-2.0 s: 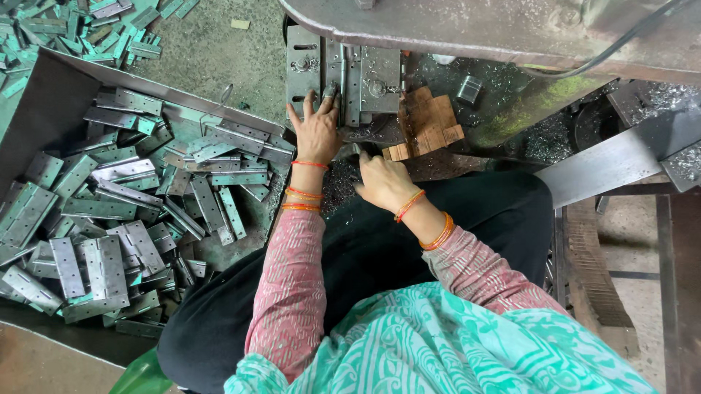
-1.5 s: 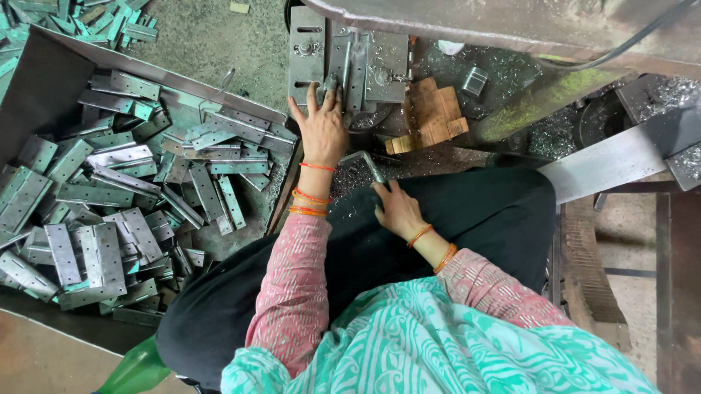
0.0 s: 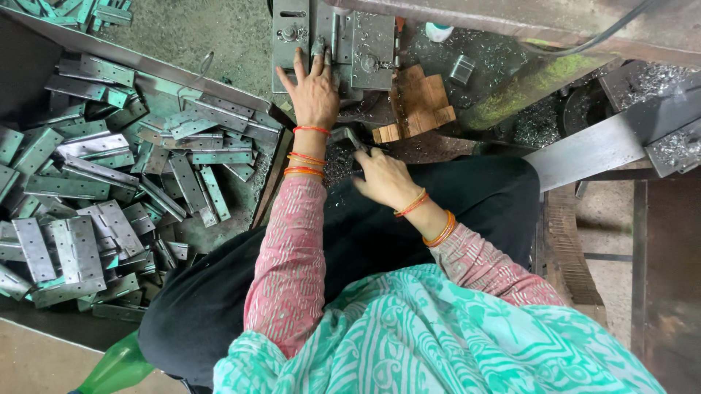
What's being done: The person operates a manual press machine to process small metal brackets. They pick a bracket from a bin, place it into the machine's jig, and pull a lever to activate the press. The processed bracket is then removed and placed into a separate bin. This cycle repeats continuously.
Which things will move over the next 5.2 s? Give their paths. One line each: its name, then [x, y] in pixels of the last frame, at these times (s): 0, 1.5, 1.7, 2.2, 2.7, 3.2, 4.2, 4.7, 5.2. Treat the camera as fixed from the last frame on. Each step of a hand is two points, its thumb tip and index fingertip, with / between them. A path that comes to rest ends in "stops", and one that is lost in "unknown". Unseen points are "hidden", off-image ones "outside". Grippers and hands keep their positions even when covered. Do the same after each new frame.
bent metal lever with black grip: [355, 140] [362, 147] [361, 148] [356, 146] [358, 163] [358, 163] [358, 152] [347, 143] [358, 163]
steel hinge with holes: [334, 42] [329, 17] [328, 50] [330, 74] [345, 93] [331, 69] [335, 49] [341, 35] [338, 37]
left hand: [326, 80]/[325, 55] [327, 59]/[322, 40] [328, 104]/[321, 79] [323, 110]/[322, 89] [311, 104]/[313, 88] [328, 123]/[320, 85] [327, 87]/[326, 63] [332, 73]/[331, 53] [333, 84]/[331, 63]
right hand: [356, 182]/[361, 160] [364, 187]/[363, 165] [360, 182]/[363, 159] [354, 176]/[361, 151] [367, 97]/[373, 78] [349, 102]/[333, 79] [367, 189]/[368, 165] [366, 182]/[367, 159] [368, 192]/[366, 171]

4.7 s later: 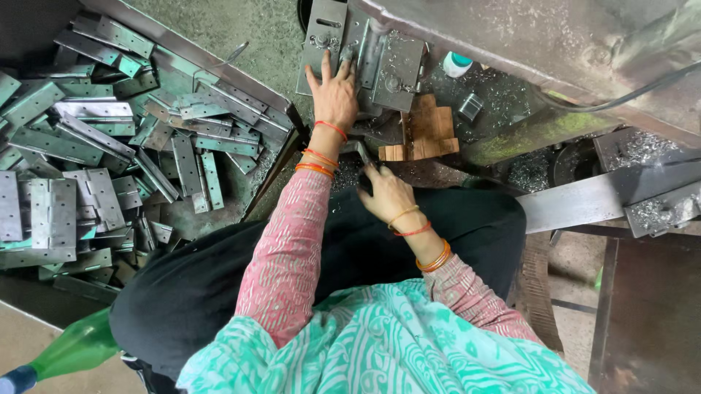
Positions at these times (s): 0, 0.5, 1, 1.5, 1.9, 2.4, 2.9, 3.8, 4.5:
bent metal lever with black grip: [364, 154] [368, 174] [367, 174] [334, 164] [309, 177] [317, 170] [345, 153] [352, 169] [352, 155]
steel hinge with holes: [207, 183] [207, 183] [207, 183] [207, 183] [207, 183] [196, 196] [180, 154] [345, 67] [349, 71]
left hand: [347, 88]/[349, 69] [347, 98]/[348, 78] [350, 73]/[348, 52] [277, 121]/[260, 103] [221, 178]/[190, 169] [202, 177]/[193, 161] [192, 168]/[164, 162] [355, 148]/[352, 100] [333, 117]/[337, 94]
right hand: [362, 195]/[367, 174] [362, 206]/[364, 185] [365, 211]/[365, 190] [354, 186]/[356, 168] [343, 186]/[346, 169] [343, 187]/[344, 169] [350, 180]/[355, 161] [352, 187]/[360, 169] [354, 193]/[359, 168]

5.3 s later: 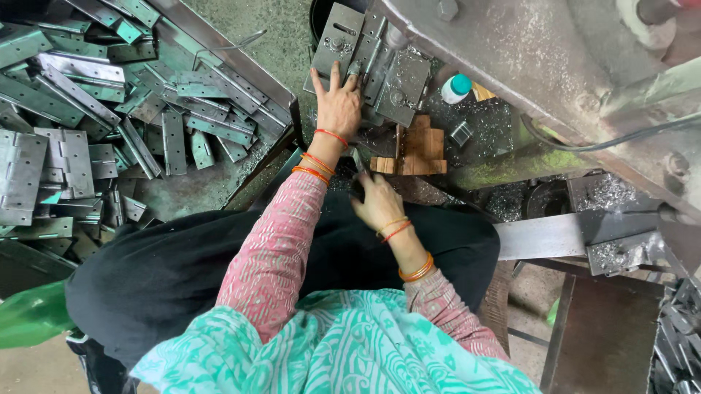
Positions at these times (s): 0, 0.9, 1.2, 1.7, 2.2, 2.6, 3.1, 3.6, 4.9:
bent metal lever with black grip: [357, 162] [354, 175] [353, 154] [354, 176] [356, 169] [358, 175] [365, 174] [365, 174] [357, 170]
steel hinge with holes: [370, 63] [372, 52] [374, 43] [379, 42] [364, 88] [362, 105] [369, 126] [366, 106] [361, 80]
left hand: [355, 97]/[355, 88] [357, 88]/[360, 71] [359, 80]/[360, 64] [361, 70]/[361, 54] [343, 135]/[345, 118] [342, 135]/[346, 121] [336, 122]/[341, 108] [341, 109]/[337, 80] [347, 111]/[347, 93]
right hand: [352, 198]/[358, 177] [345, 213]/[348, 192] [352, 190]/[359, 168] [345, 213]/[347, 193] [348, 205]/[357, 187] [350, 207]/[357, 188] [392, 144]/[398, 133] [374, 139]/[376, 125] [350, 207]/[354, 183]

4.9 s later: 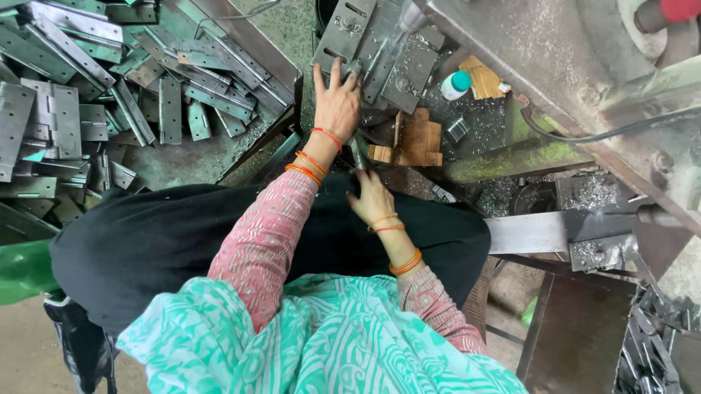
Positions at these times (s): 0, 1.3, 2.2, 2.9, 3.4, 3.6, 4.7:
steel hinge with holes: [372, 66] [382, 42] hidden hidden hidden hidden hidden
steel hinge with holes: [170, 111] [170, 111] [170, 111] [168, 110] [187, 123] [186, 123] [187, 131]
left hand: [355, 95]/[357, 77] [362, 79]/[367, 59] [292, 104]/[283, 80] [183, 130]/[153, 113] [205, 138]/[173, 127] [204, 143]/[175, 125] [203, 142]/[170, 138]

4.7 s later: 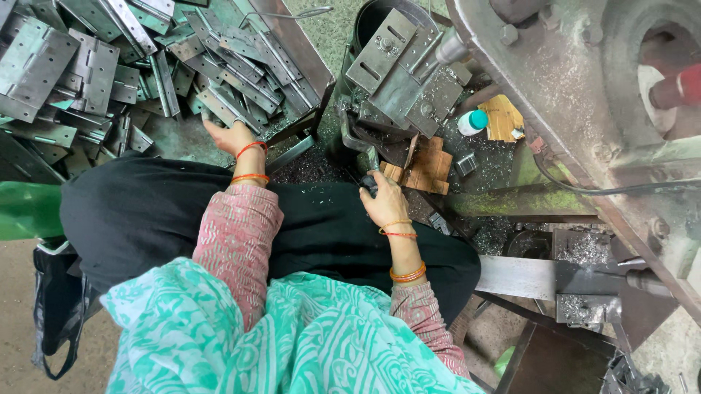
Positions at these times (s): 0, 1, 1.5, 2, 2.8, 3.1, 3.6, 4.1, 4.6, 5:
bent metal lever with black grip: [372, 161] [384, 156] [375, 169] [383, 152] [382, 152] [370, 170] [381, 148] [374, 167] [383, 158] [384, 165]
steel hinge with holes: [221, 107] [412, 79] [420, 71] [422, 62] [426, 57] [426, 55] [430, 50] [432, 48] [419, 75] [406, 106]
left hand: [234, 120]/[205, 110] [386, 121]/[392, 96] [391, 104]/[398, 85] [400, 91]/[400, 83] [403, 85]/[405, 74] [404, 84]/[410, 68] [405, 76]/[412, 58] [408, 70]/[415, 50] [391, 112]/[389, 101] [377, 132]/[385, 115]
right hand: [361, 189]/[369, 173] [368, 185]/[378, 167] [359, 199]/[368, 178] [375, 182]/[386, 166] [373, 180]/[383, 165] [356, 198]/[362, 181] [377, 172]/[386, 157] [358, 198]/[362, 184] [373, 183]/[385, 168] [371, 192]/[381, 177]

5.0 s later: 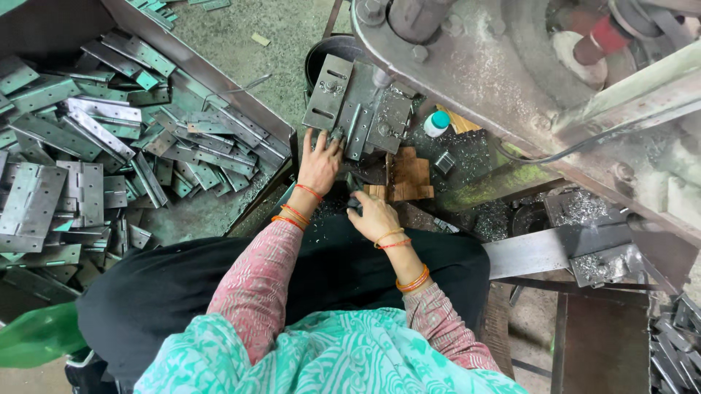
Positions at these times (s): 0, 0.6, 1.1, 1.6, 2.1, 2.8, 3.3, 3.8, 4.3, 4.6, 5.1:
steel hinge with holes: [352, 129] [368, 149] [351, 118] [352, 113] [349, 111] [353, 112] [351, 109] [355, 103] [357, 98] stops
left hand: [338, 158]/[341, 142] [346, 138]/[344, 132] [322, 120]/[315, 96] [342, 141]/[343, 127] [341, 142]/[339, 122] [345, 137]/[343, 123] [339, 137]/[341, 124] [343, 129]/[343, 122] [345, 128]/[345, 116] [343, 126]/[344, 110] [342, 123]/[344, 106]
right hand: [349, 211]/[355, 196] [388, 153]/[393, 146] [357, 146]/[350, 130] [351, 199]/[355, 179] [344, 224]/[346, 202] [348, 224]/[350, 204] [344, 231]/[346, 208] [355, 201]/[359, 186] [348, 216]/[350, 197] [350, 201]/[355, 187] [345, 223]/[348, 202]

